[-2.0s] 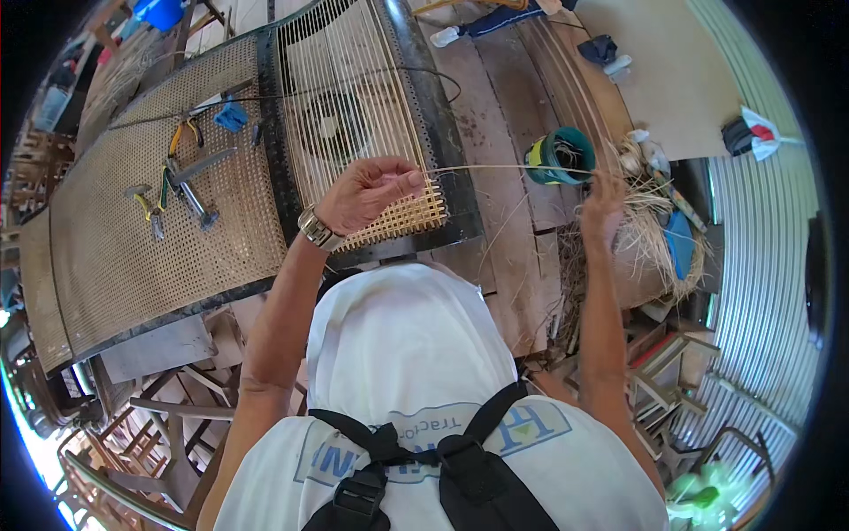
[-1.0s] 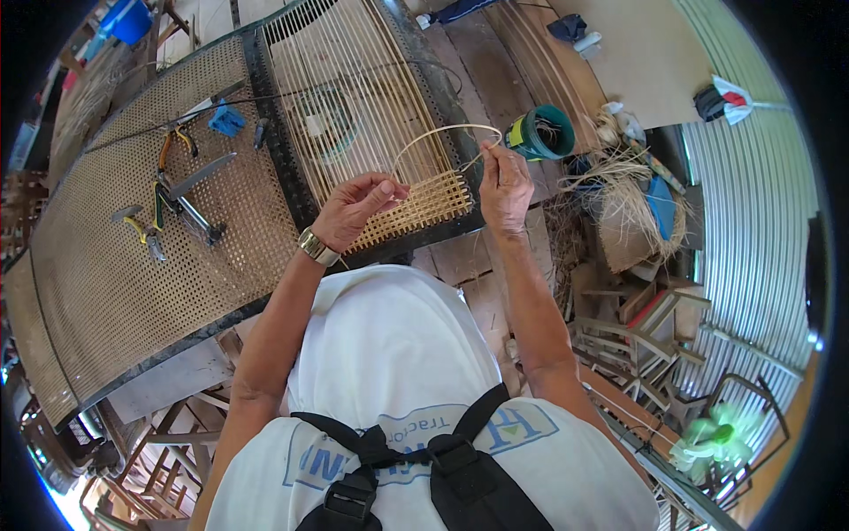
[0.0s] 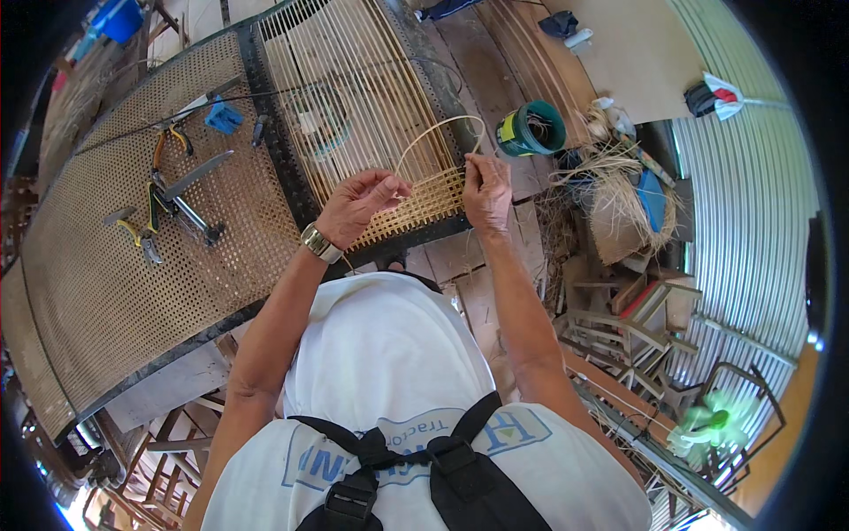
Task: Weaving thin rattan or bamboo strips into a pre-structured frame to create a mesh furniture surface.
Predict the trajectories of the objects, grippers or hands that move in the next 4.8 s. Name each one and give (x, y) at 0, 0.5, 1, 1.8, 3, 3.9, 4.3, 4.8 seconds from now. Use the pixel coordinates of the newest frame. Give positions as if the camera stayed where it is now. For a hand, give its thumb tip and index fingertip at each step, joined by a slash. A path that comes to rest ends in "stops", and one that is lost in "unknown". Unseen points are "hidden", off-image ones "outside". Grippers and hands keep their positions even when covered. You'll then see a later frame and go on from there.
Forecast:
long thin rattan strip: (448, 119) (455, 124) (506, 143) (469, 231) (459, 236) (455, 165) (458, 173) (486, 157)
left hand: (391, 183)/(402, 185) (393, 173)/(403, 174) (451, 166)/(434, 145) (434, 162)/(438, 160) (442, 161)/(446, 162) stops
right hand: (472, 160)/(473, 154) (465, 167)/(464, 161) (458, 173)/(460, 168) (484, 159)/(485, 156) (486, 165)/(484, 160) (467, 172)/(465, 166) (468, 166)/(469, 164) (470, 165)/(473, 163)

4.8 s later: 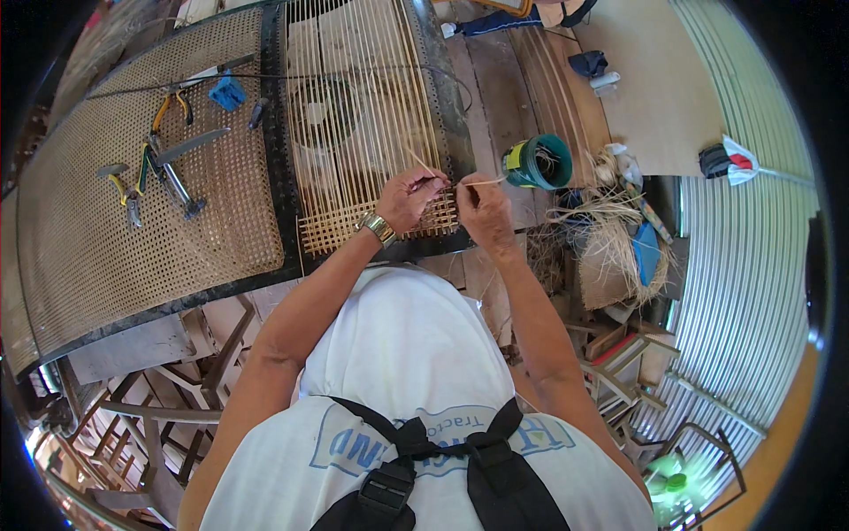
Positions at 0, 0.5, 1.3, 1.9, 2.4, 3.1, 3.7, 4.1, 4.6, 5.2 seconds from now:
long thin rattan strip: (480, 183) (548, 158) (501, 147) (540, 148) (509, 137) (498, 141) (521, 125) (520, 147) (506, 137) (519, 134)
left hand: (437, 183)/(444, 181) (428, 286)/(426, 286) (437, 228)/(421, 212) (417, 221)/(397, 222) (421, 221)/(401, 201) (451, 224)/(427, 205) (391, 231)/(406, 202) (406, 230)/(419, 209) (422, 228)/(419, 217) (390, 240)/(398, 211)

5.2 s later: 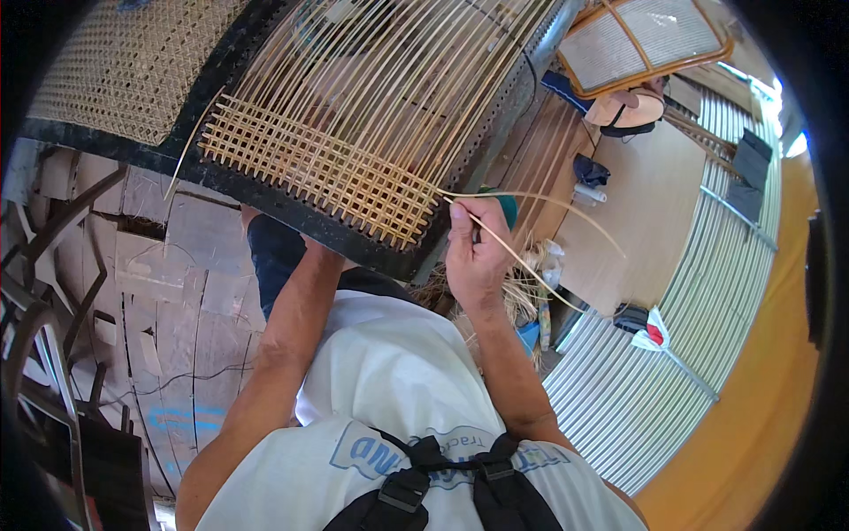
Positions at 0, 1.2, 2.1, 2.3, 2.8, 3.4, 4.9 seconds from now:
long thin rattan strip: (564, 204) (403, 194) (446, 216) (454, 220) (421, 237) (472, 241) (414, 252)
left hand: (303, 191)/(335, 166) (231, 313)/(229, 312) (247, 281)/(240, 267) (263, 272)/(255, 255) (296, 263)/(287, 245) (318, 259)/(309, 252) (405, 287)/(398, 290)
right hand: (453, 206)/(457, 205) (408, 180)/(396, 175) (401, 189)/(391, 182) (406, 219)/(400, 211) (452, 263)/(451, 260) (513, 271)/(509, 269) (454, 288)/(449, 287)

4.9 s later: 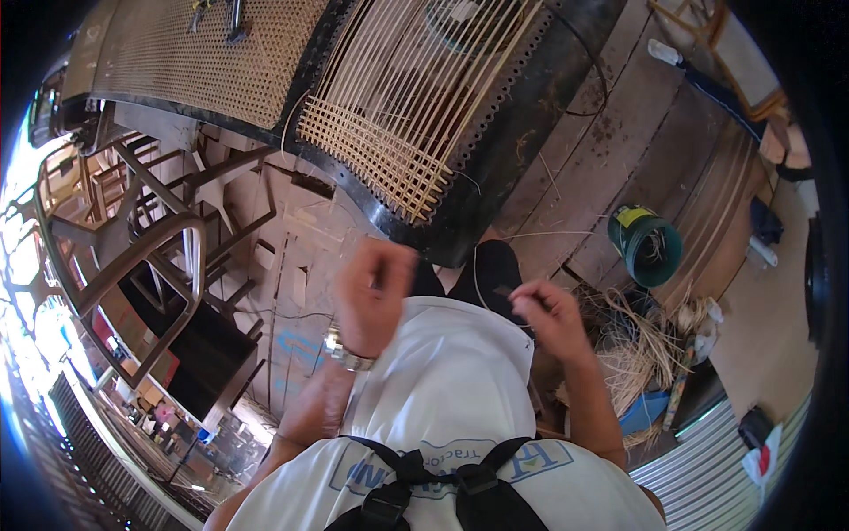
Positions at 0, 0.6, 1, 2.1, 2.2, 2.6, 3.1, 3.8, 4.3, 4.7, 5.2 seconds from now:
long thin rattan strip: (484, 244) (451, 156) (450, 180) (471, 213) (473, 214) (475, 207) (470, 196) (471, 185) (468, 172) (202, 249) (249, 137)
left hand: (413, 262)/(408, 263) (413, 184)/(371, 158) (403, 191)/(364, 169) (413, 191)/(380, 168) (413, 191)/(381, 168) (415, 190)/(389, 170) (415, 187)/(390, 171) (415, 187)/(390, 169) (457, 168)/(452, 161) unknown
right hand: (520, 296)/(516, 293) (512, 123)/(499, 113) (621, 213)/(610, 202) (653, 203)/(643, 192) (654, 203)/(644, 193) (648, 204)/(637, 191) (640, 210)/(629, 197) (630, 205)/(620, 190) (519, 129)/(512, 117) (484, 169)/(479, 163) (479, 183)/(486, 165)

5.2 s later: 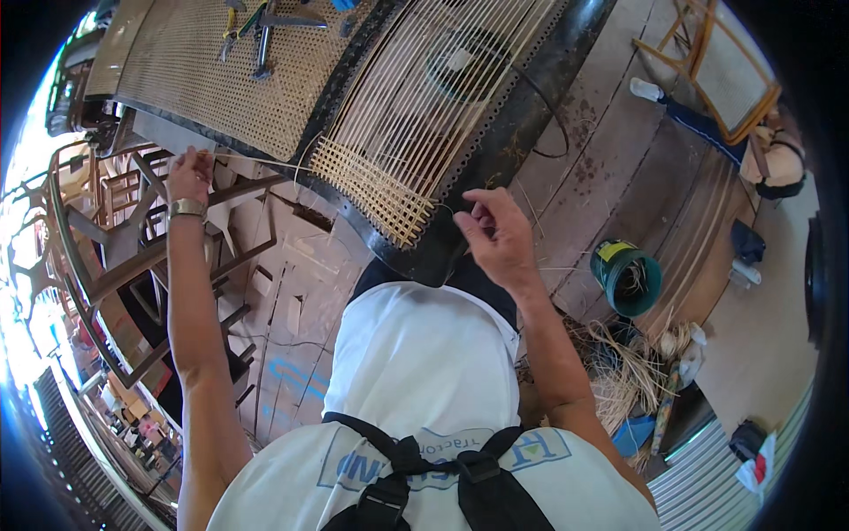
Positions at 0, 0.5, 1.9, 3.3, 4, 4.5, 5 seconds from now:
long thin rattan strip: (272, 163) (298, 128) (360, 244) (365, 244) (353, 248) (348, 247) (343, 245)
flat gray metal blade: (295, 21) (295, 21) (285, 21) (435, 204) (450, 180) (493, 148) (474, 102)
left hand: (191, 146)/(191, 149) (234, 100)/(237, 104) (298, 240)/(301, 245) (276, 228)/(277, 232) stops
right hand: (463, 218)/(469, 203) (356, 282)/(359, 280) (315, 27)/(326, 17) (471, 244)/(481, 228) (494, 193)/(499, 198) (525, 161)/(537, 162) (515, 124)/(529, 128)

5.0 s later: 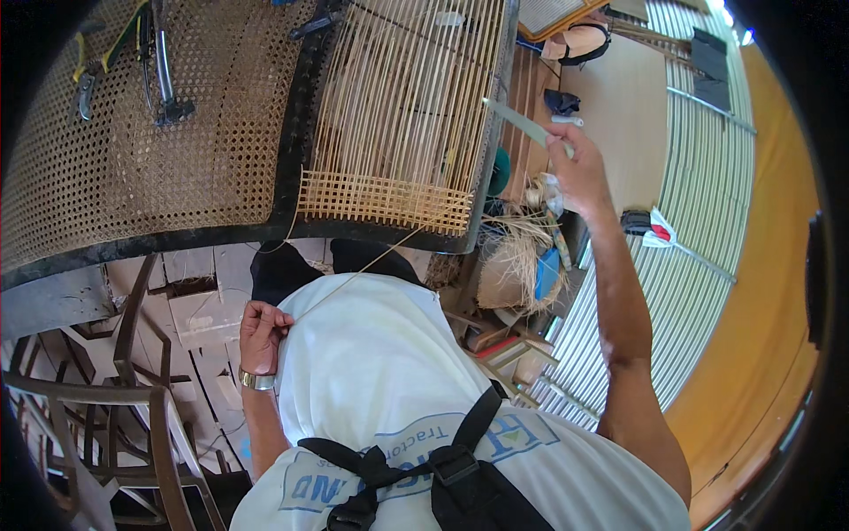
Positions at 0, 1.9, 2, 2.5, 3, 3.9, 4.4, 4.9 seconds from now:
flat gray metal blade: (524, 125) (462, 169) (471, 127) (464, 124) (443, 149) (442, 117) (421, 108) (419, 151)
right hand: (549, 138)/(545, 134) (483, 161)/(477, 161) (487, 133)/(483, 129) (487, 131)/(481, 128) (460, 148)/(455, 148) (469, 125)/(463, 119) (452, 120)/(446, 118) (450, 148)/(441, 150)

